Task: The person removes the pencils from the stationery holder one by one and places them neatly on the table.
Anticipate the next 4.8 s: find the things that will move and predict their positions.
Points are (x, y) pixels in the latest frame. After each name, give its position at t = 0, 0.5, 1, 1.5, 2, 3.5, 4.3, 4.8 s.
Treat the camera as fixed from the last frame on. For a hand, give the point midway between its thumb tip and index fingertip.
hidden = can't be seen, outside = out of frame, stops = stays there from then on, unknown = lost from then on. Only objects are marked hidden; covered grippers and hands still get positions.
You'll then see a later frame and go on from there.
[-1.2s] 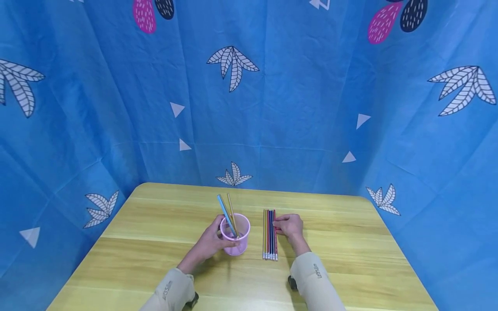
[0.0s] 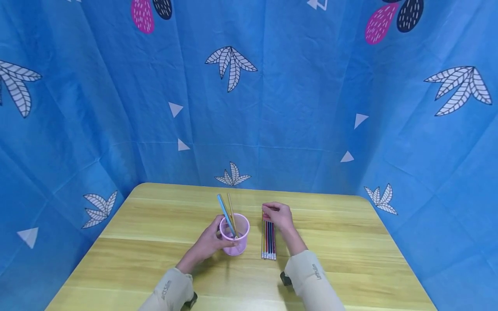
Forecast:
yellow pencil: (233, 213) (233, 213) (237, 216) (240, 215) (241, 215) (249, 206) (254, 204) (262, 200)
right hand: (264, 206) (242, 205) (239, 209) (241, 207) (243, 207) (255, 193) (262, 189) (271, 185)

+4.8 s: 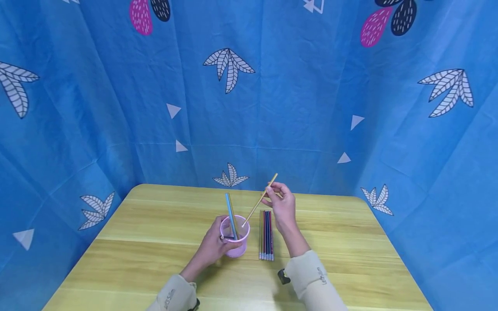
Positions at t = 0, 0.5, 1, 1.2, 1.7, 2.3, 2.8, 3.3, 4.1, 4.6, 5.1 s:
yellow pencil: (260, 200) (271, 198) (282, 199) (284, 201) (287, 211) (283, 222) (280, 230) (278, 233) stops
right hand: (269, 185) (281, 182) (291, 185) (293, 187) (293, 195) (286, 206) (283, 213) (280, 216) (277, 219) stops

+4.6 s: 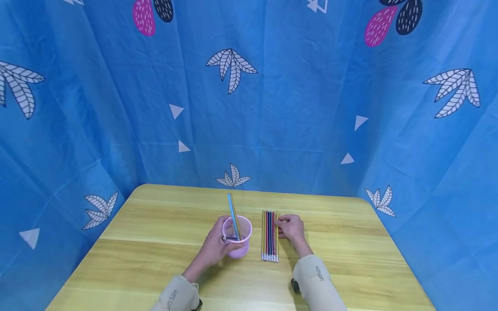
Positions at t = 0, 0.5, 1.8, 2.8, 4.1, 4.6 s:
yellow pencil: (235, 214) (235, 214) (235, 214) (238, 216) (243, 211) (245, 209)
right hand: (278, 220) (276, 220) (278, 217) (242, 210) (245, 204) (248, 200)

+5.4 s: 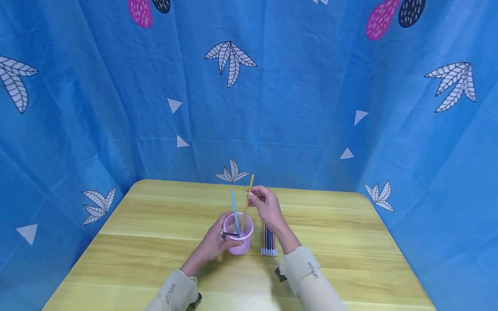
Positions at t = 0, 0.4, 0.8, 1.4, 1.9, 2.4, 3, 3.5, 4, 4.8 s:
yellow pencil: (247, 202) (251, 201) (257, 196) (277, 195) (289, 210) (293, 221) (290, 227) (286, 227) (282, 229) (279, 231)
right hand: (250, 193) (255, 191) (262, 186) (282, 184) (292, 198) (296, 208) (291, 214) (288, 215) (283, 217) (280, 218)

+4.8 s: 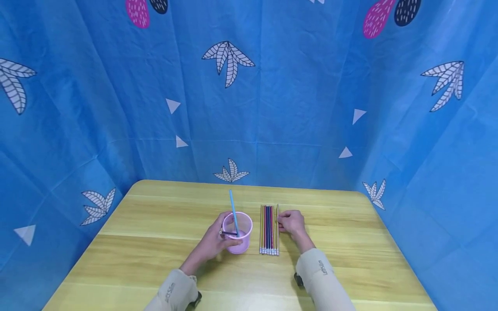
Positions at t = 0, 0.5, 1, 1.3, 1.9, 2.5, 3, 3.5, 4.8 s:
light blue pencil: (234, 213) (234, 213) (234, 213) (234, 213) (234, 213) (234, 213) (234, 213) (239, 214) (245, 209)
right hand: (279, 217) (277, 217) (276, 217) (276, 216) (277, 216) (270, 203) (245, 202) (241, 206) (248, 198)

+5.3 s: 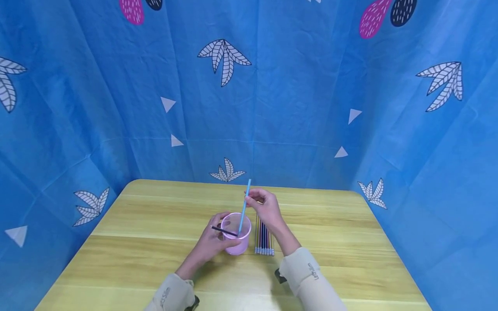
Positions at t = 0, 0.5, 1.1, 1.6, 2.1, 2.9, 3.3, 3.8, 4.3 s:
light blue pencil: (244, 206) (248, 203) (252, 200) (262, 198) (274, 199) (283, 208) (282, 215) (282, 222) (280, 227)
right hand: (247, 195) (251, 192) (256, 187) (267, 183) (279, 183) (287, 193) (286, 200) (284, 208) (282, 211)

